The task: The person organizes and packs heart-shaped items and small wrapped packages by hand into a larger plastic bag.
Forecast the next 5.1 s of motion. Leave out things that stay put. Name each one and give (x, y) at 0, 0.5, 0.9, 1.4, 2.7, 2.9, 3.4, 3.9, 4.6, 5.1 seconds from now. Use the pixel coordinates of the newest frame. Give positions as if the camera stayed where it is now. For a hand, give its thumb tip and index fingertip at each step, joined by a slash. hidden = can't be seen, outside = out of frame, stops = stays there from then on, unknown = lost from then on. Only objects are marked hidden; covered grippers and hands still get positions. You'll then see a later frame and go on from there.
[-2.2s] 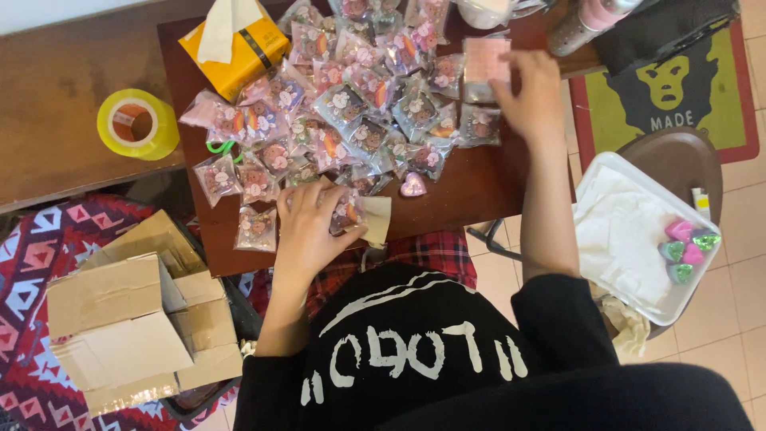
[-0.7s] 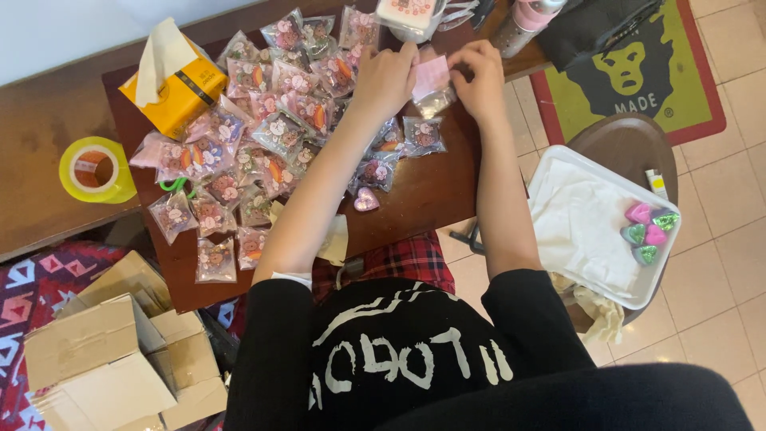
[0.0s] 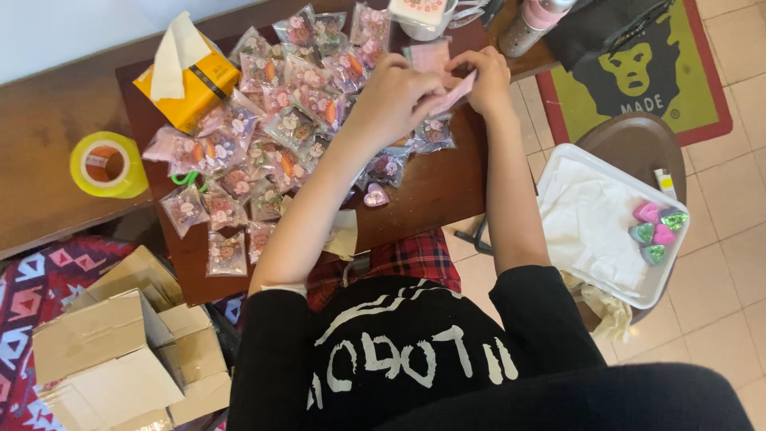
small pink checkered plastic bag: (452, 95) (341, 146) (312, 169) (310, 182) (336, 199) (337, 203) (344, 207) (333, 207) (338, 214) (341, 213)
shiny pink and blue heart: (376, 195) (376, 195) (376, 195) (367, 204) (369, 199) (371, 198) (374, 202) (367, 208) stops
left hand: (442, 104)/(433, 102) (332, 152)/(319, 138) (304, 181)/(295, 173) (303, 192)/(289, 184) (331, 207)/(310, 209) (331, 208)/(308, 209) (351, 220)/(319, 194) (352, 218)/(305, 171) (356, 222)/(326, 180) (359, 220)/(336, 188)
right hand: (446, 83)/(453, 68) (455, 69)/(456, 61) (367, 212)/(368, 171) (371, 217)/(366, 190) (382, 204)/(376, 173) (387, 194)/(380, 175) (388, 196)/(381, 186) (377, 210)/(378, 199) (378, 214)/(379, 192) (376, 216)/(378, 197)

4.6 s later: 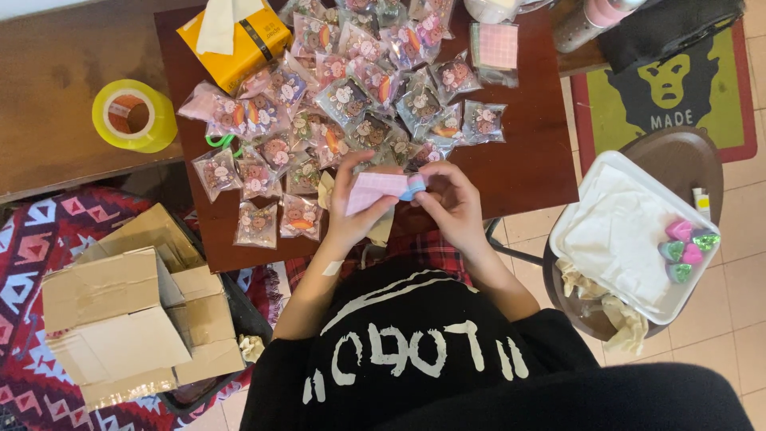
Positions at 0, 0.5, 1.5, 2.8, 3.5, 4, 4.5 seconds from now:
small pink checkered plastic bag: (377, 190) (379, 190) (365, 177) (386, 186) (394, 192) (395, 189) (402, 192)
left hand: (396, 201)/(370, 153) (398, 199)/(379, 163) (388, 186)/(384, 162) (390, 195)/(369, 162) (386, 193)/(380, 178) (374, 181)/(369, 177) (385, 187)/(374, 184)
right hand: (419, 195)/(423, 172) (418, 196)/(424, 176) (398, 201)/(418, 170) (414, 185)/(414, 175) (413, 184)/(415, 178) (418, 177)/(420, 171) (423, 171)/(428, 158)

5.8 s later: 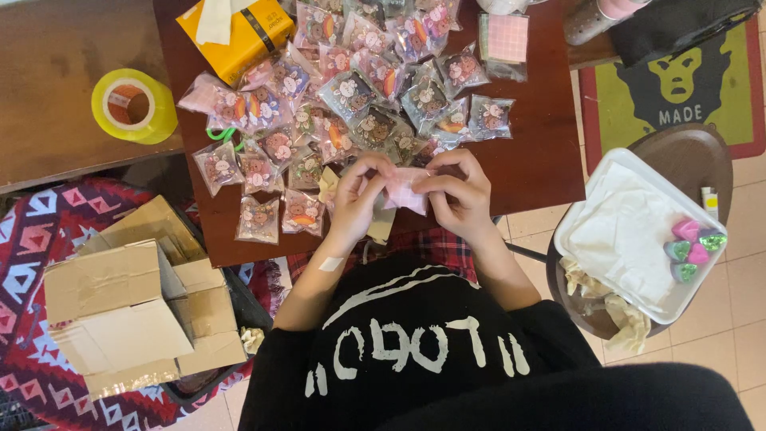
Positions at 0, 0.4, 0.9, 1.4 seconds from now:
small pink checkered plastic bag: (407, 189) (406, 186) (384, 188) (278, 134)
left hand: (386, 177)/(387, 178) (388, 178)/(376, 166) (368, 190)/(373, 176) (299, 163)/(288, 141)
right hand: (432, 180)/(419, 185) (429, 181)/(426, 172) (419, 171)/(422, 154) (415, 157)/(418, 153)

